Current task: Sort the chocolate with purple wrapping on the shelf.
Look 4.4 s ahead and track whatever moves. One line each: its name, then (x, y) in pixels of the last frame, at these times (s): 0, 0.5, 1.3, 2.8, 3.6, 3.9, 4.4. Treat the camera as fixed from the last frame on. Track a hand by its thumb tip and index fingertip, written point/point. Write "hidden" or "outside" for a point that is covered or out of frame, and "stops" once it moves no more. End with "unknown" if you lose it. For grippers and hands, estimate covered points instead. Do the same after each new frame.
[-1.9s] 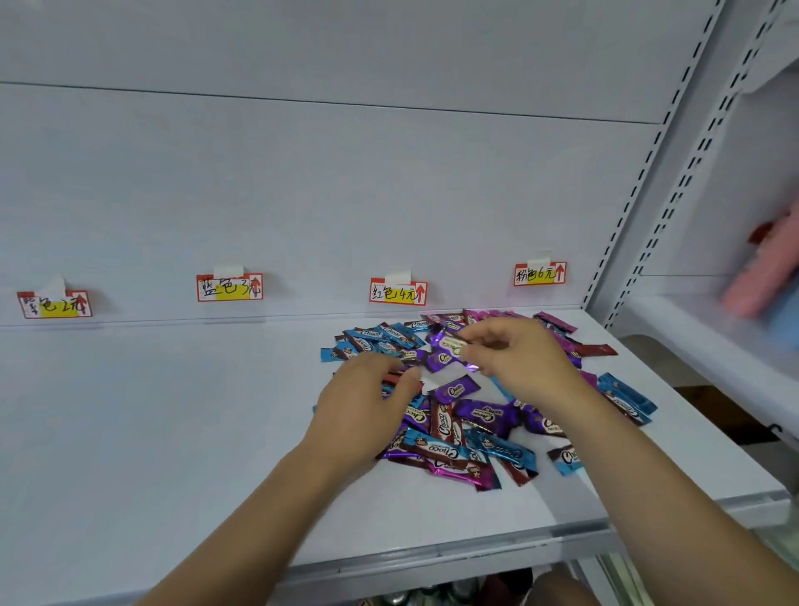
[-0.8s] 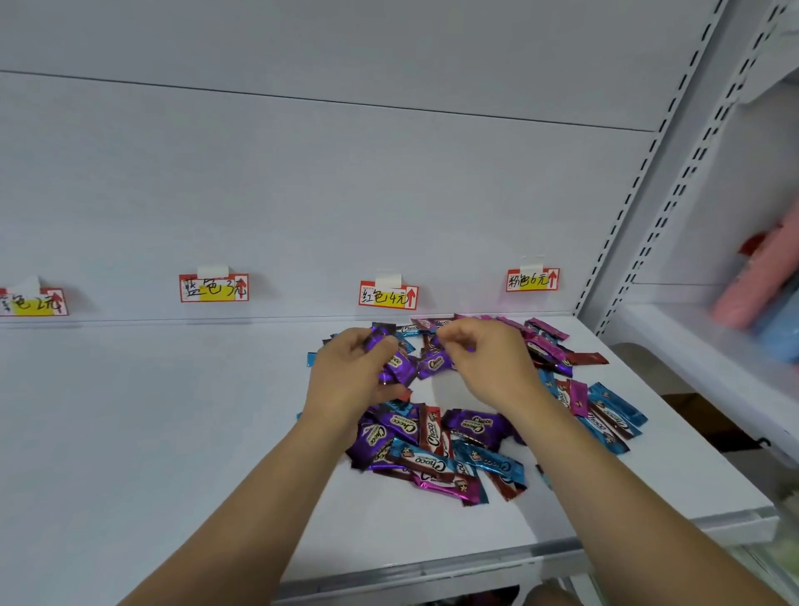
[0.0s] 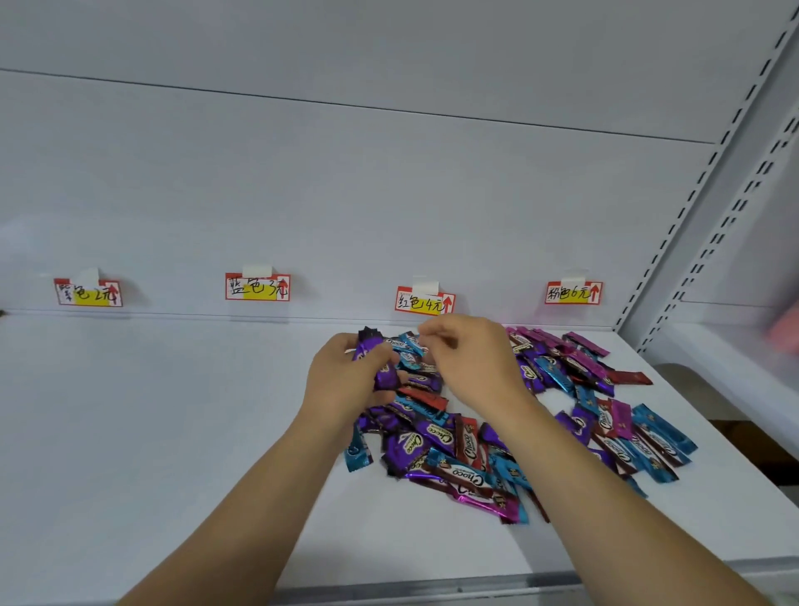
bunch of purple chocolates: (378, 359) (336, 365) (75, 349) (57, 334) stops
purple chocolate packet: hidden (437, 355) (118, 347) (121, 329) stops
bunch of purple chocolates: hidden hidden hidden hidden (411, 432) (381, 387) (352, 395)
left hand: (390, 345)/(378, 345) (344, 366)/(336, 355) (75, 354)/(64, 345) (296, 391)/(291, 356) (423, 441)/(402, 424) (391, 387)/(386, 390) (366, 383)/(356, 374)
right hand: (431, 339)/(419, 331) (452, 368)/(445, 360) (133, 354)/(115, 349) (295, 418)/(321, 362) (433, 438)/(440, 426) (440, 391)/(451, 383) (400, 444)/(403, 426)

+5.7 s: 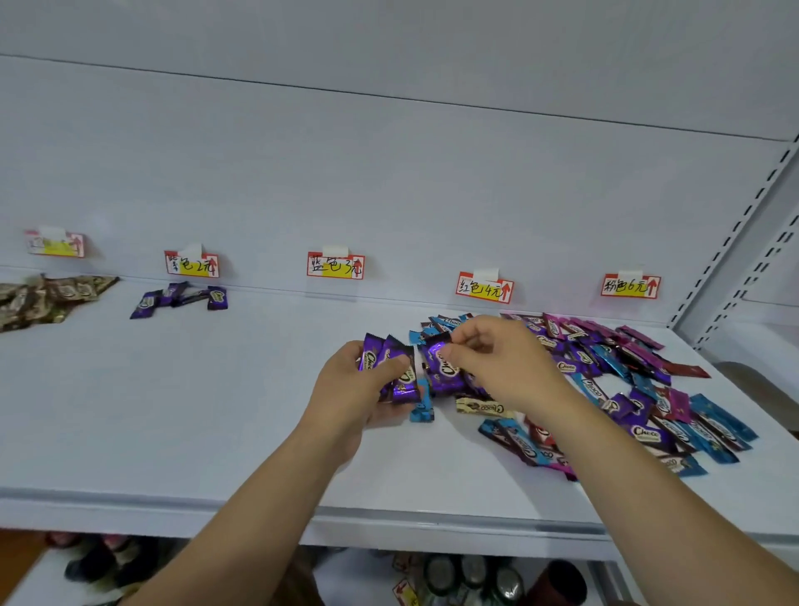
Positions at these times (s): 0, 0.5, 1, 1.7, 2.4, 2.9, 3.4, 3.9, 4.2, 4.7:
bunch of purple chocolates: (387, 366) (226, 343) (169, 305) (160, 313) stops
purple chocolate packet: (442, 365) (271, 334) (192, 305) (195, 306) stops
bunch of purple chocolates: hidden hidden hidden hidden (439, 361) (393, 341) (411, 342) (407, 346) (406, 347) (421, 355)
left hand: (409, 361)/(395, 358) (238, 347)/(236, 342) (165, 307)/(159, 294) (257, 331)/(248, 307) (459, 377)/(417, 377) (380, 358)/(383, 362) (412, 348)/(421, 351) (416, 339)/(412, 337) (421, 337)/(414, 335) (437, 353)/(420, 344)
right hand: (442, 348)/(449, 346) (291, 337)/(282, 311) (189, 327)/(205, 318) (269, 346)/(291, 309) (484, 379)/(474, 374) (419, 362)/(446, 371) (438, 338)/(430, 342) (444, 389)/(430, 382) (461, 348)/(458, 336) (466, 383)/(477, 376)

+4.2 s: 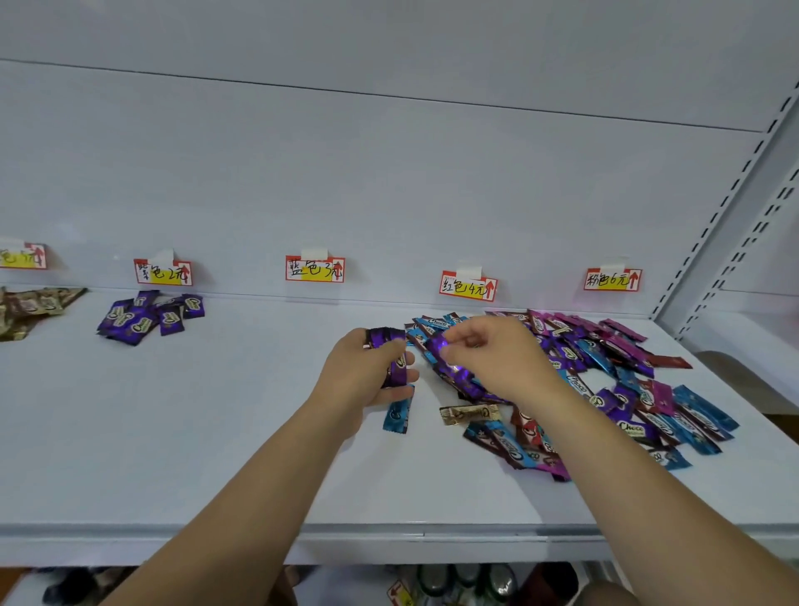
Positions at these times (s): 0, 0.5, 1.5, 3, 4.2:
bunch of purple chocolates: (388, 354) (403, 360) (143, 307) (144, 323) (144, 323)
purple chocolate packet: hidden (456, 372) (157, 313) (182, 313) (182, 313)
bunch of purple chocolates: hidden hidden hidden (473, 381) (444, 351)
left hand: (405, 341)/(398, 339) (422, 356)/(406, 348) (145, 315)/(132, 296) (456, 388)/(444, 400) (448, 341)/(438, 338)
right hand: (446, 350)/(443, 339) (453, 385)/(464, 377) (191, 319)/(177, 323) (493, 400)/(499, 392) (469, 353)/(458, 351)

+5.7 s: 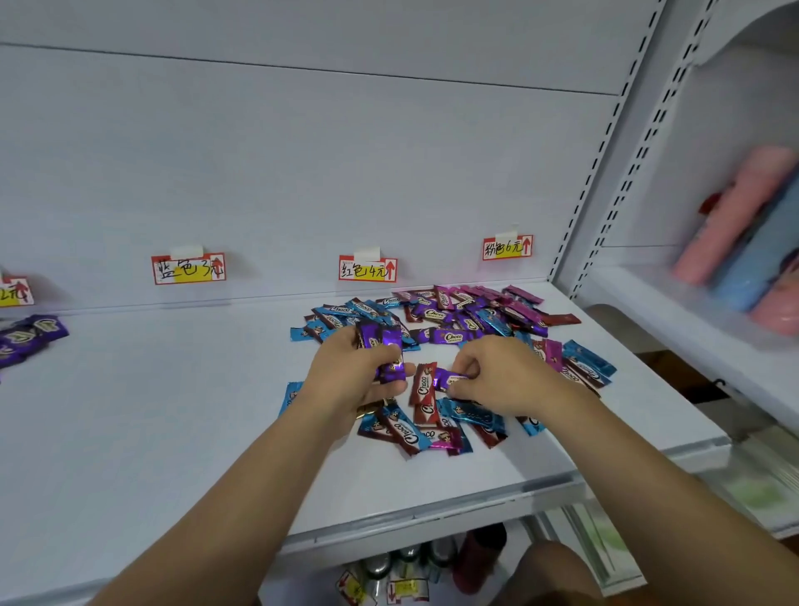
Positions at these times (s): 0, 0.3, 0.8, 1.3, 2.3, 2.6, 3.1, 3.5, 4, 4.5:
bunch of purple chocolates: (382, 350) (363, 347) (150, 376) outside outside stops
purple chocolate packet: (448, 380) (430, 330) (192, 359) (15, 360) hidden hidden hidden hidden hidden hidden
bunch of purple chocolates: hidden hidden hidden hidden hidden (451, 376) (460, 355) (453, 339) (465, 347) (440, 347)
left hand: (398, 353)/(381, 335) (379, 355)/(360, 338) (144, 384)/(160, 380) outside (262, 364)/(254, 329) (407, 402)/(397, 374) (446, 382)/(428, 380) (459, 336)/(449, 340) (466, 335)/(468, 340) (451, 326)/(422, 318)
right hand: (444, 392)/(452, 382) (433, 341)/(441, 334) (212, 359)/(193, 355) (22, 365)/(29, 359) (278, 374)/(300, 329) (469, 376)/(459, 353) (467, 364)/(463, 350) (518, 374)/(511, 363) (501, 335)/(507, 333) (487, 381)/(481, 367)

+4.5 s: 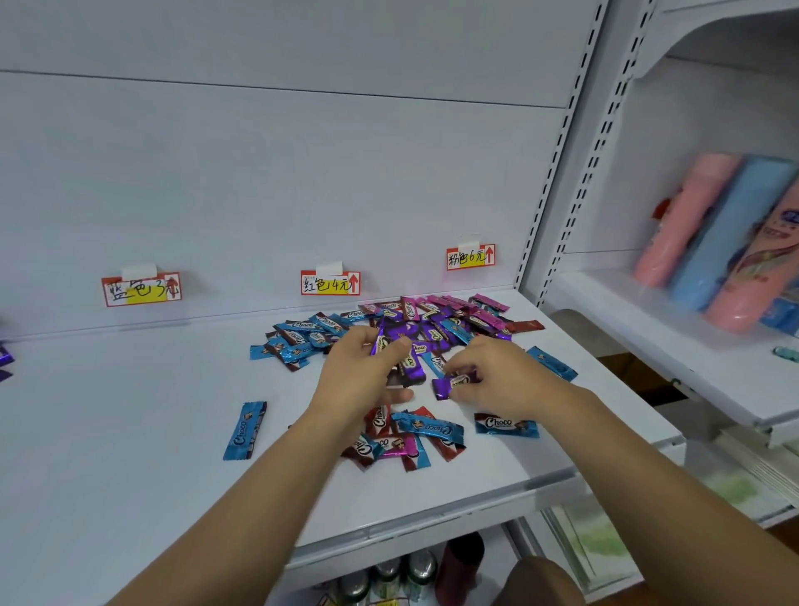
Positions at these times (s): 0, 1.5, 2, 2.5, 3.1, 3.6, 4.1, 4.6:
bunch of purple chocolates: (399, 359) (225, 359) outside outside outside outside hidden hidden
purple chocolate packet: hidden (278, 339) outside outside hidden hidden hidden hidden
bunch of purple chocolates: hidden hidden hidden hidden hidden hidden (389, 347) (373, 317)
left hand: (409, 337)/(383, 330) (239, 367)/(236, 359) outside outside (28, 376)/(20, 362) (283, 360)/(273, 334) (375, 361)/(372, 340) (378, 312)/(370, 332)
right hand: (450, 391)/(445, 377) (276, 336)/(277, 319) outside outside (56, 395)/(100, 350) (331, 386)/(352, 350) (405, 351)/(392, 335) (397, 333)/(385, 327)

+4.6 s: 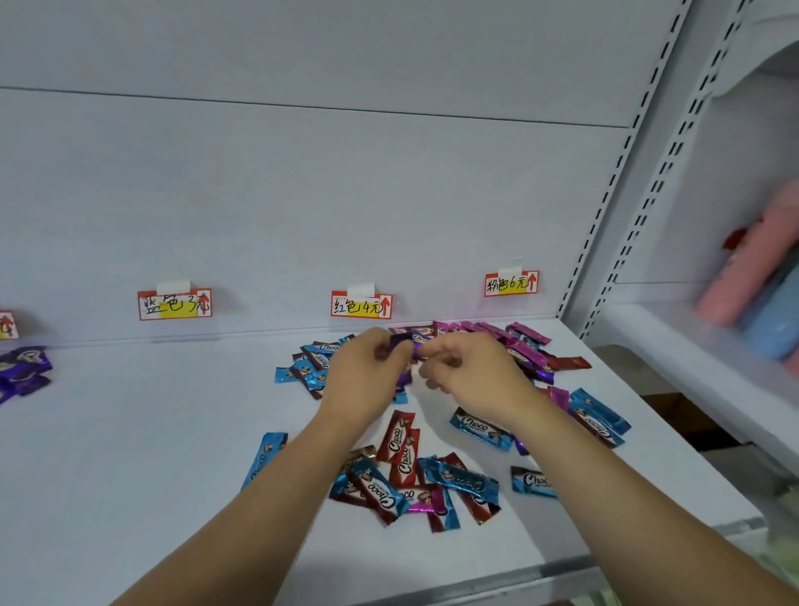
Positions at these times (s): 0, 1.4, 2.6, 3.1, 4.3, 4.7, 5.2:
bunch of purple chocolates: (404, 346) (370, 343) (339, 364) (48, 421) outside outside hidden
purple chocolate packet: hidden hidden (405, 347) (108, 402) (12, 379) (12, 379) hidden
left hand: (410, 342)/(401, 363) (378, 334)/(372, 325) (350, 361)/(338, 354) (41, 430)/(18, 413) (135, 383)/(125, 353) (335, 396)/(325, 375) (471, 421)/(454, 428)
right hand: (429, 365)/(416, 357) (431, 335)/(429, 332) (412, 362)/(418, 372) (143, 406)/(115, 405) (148, 398)/(179, 363) (377, 421)/(393, 388) (507, 424)/(536, 443)

